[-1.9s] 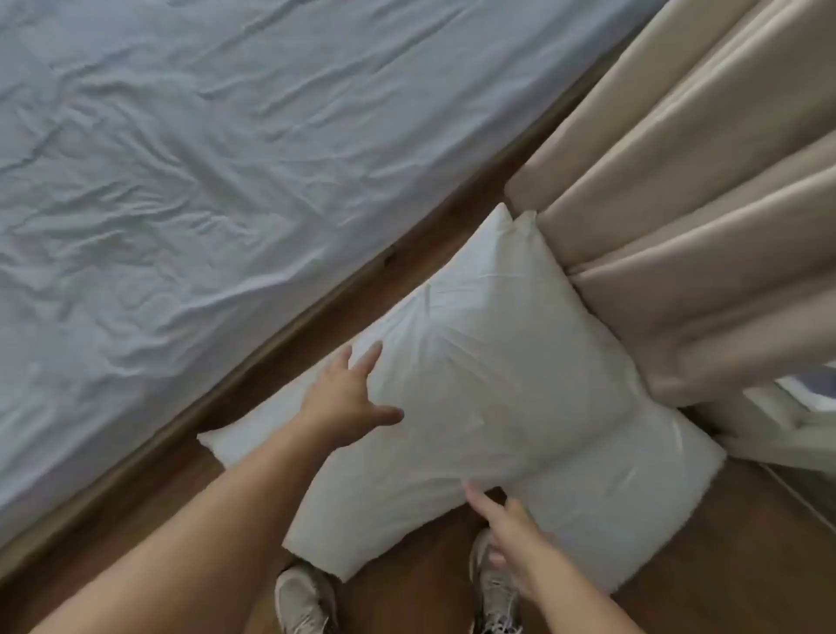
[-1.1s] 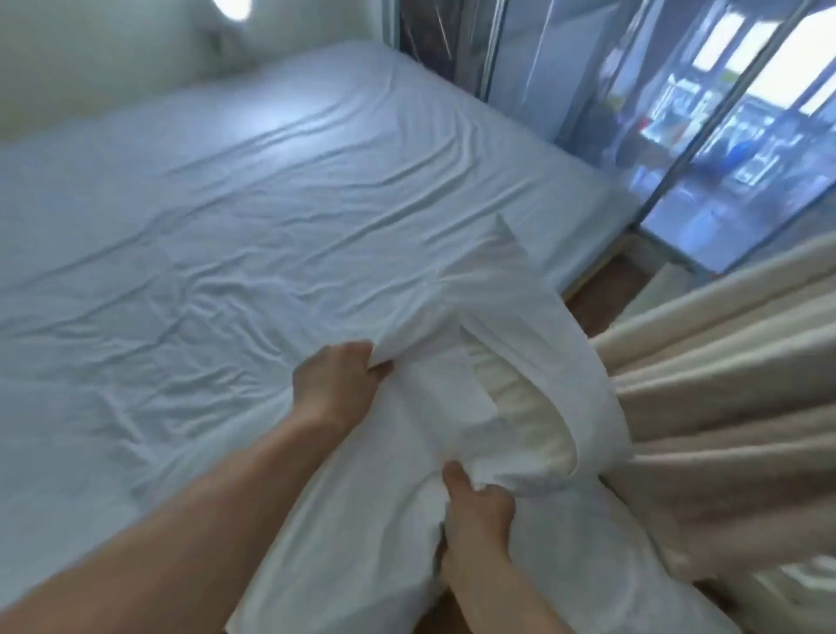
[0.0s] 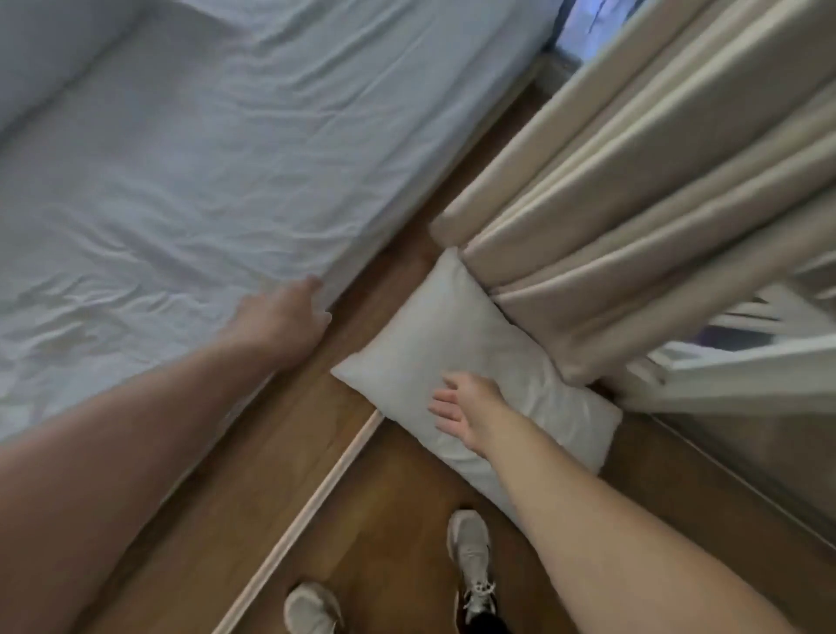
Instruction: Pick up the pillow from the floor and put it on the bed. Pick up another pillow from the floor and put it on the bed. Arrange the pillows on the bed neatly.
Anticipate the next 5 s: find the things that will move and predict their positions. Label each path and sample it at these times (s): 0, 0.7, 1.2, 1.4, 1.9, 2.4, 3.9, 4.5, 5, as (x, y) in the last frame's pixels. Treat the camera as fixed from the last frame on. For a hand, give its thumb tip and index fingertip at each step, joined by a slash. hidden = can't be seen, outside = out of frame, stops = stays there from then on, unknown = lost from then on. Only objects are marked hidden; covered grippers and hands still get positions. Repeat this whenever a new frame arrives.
white pillow: (477, 379) (469, 386) (313, 268) outside outside outside outside outside outside
left hand: (327, 312)/(321, 276) (455, 360)/(448, 349) (214, 137)/(200, 132) unknown
right hand: (444, 377)/(440, 389) (542, 447)/(559, 461) (455, 371)/(506, 358) (1, 35)/(6, 61) outside unknown

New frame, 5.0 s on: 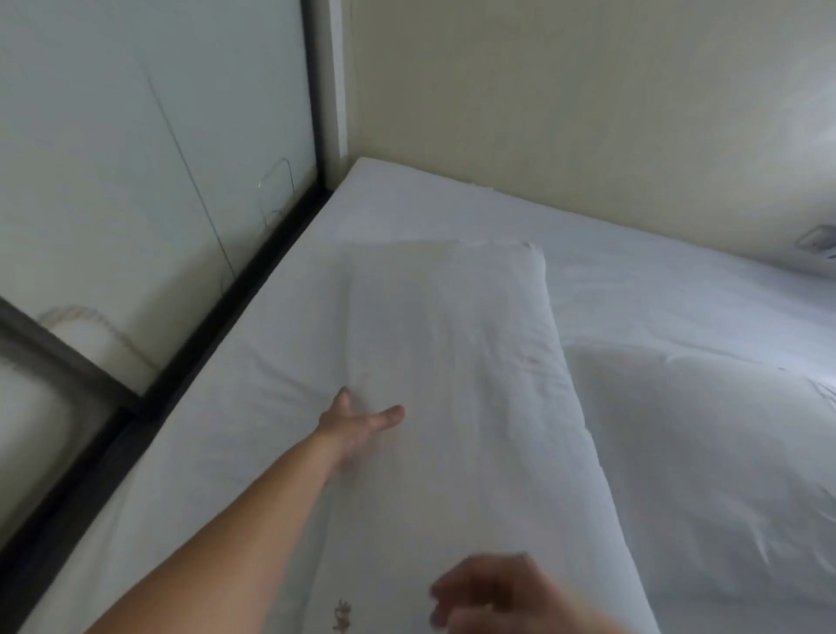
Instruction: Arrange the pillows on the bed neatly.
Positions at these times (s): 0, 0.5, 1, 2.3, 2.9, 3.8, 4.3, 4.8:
white pillow: (718, 471) (718, 471) (718, 471) (718, 471) (718, 471) (718, 471) outside outside
white pillow: (464, 451) (453, 400) (326, 423) (382, 429) (404, 289) (397, 286) stops
left hand: (404, 407)/(346, 390) (384, 409)/(370, 408) (367, 342)/(369, 314) (331, 386)/(274, 380) (321, 199)/(287, 200) (394, 379)/(371, 327) (640, 546)/(598, 487) outside/(658, 512)
right hand: (486, 542)/(482, 526) (508, 429)/(526, 429) (379, 430)/(380, 429) (451, 419)/(463, 435) (505, 243)/(513, 266) (526, 414)/(547, 395) (698, 543)/(698, 470) outside/(814, 587)

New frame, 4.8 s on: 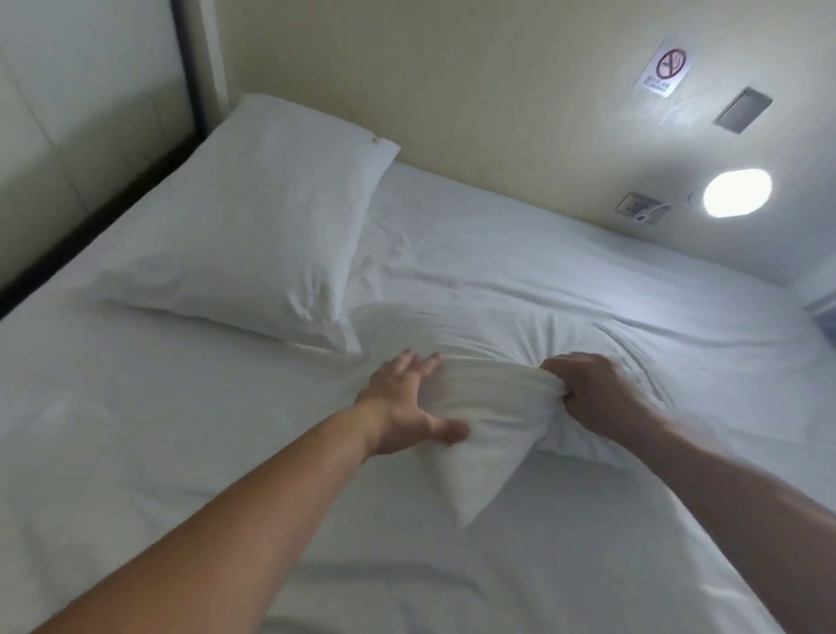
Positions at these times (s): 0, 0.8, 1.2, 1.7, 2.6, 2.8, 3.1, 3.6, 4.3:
white pillow: (516, 399) (255, 498) (286, 469) (309, 432) outside outside outside outside outside
left hand: (471, 428)/(441, 346) (101, 463)/(83, 446) (249, 460)/(203, 362) (269, 436)/(230, 394) outside outside outside outside outside
right hand: (579, 400)/(549, 390) (382, 455)/(420, 415) (362, 439)/(433, 439) (383, 423)/(412, 447) (82, 619)/(162, 612) outside outside/(199, 590) (136, 585)/(216, 506) outside

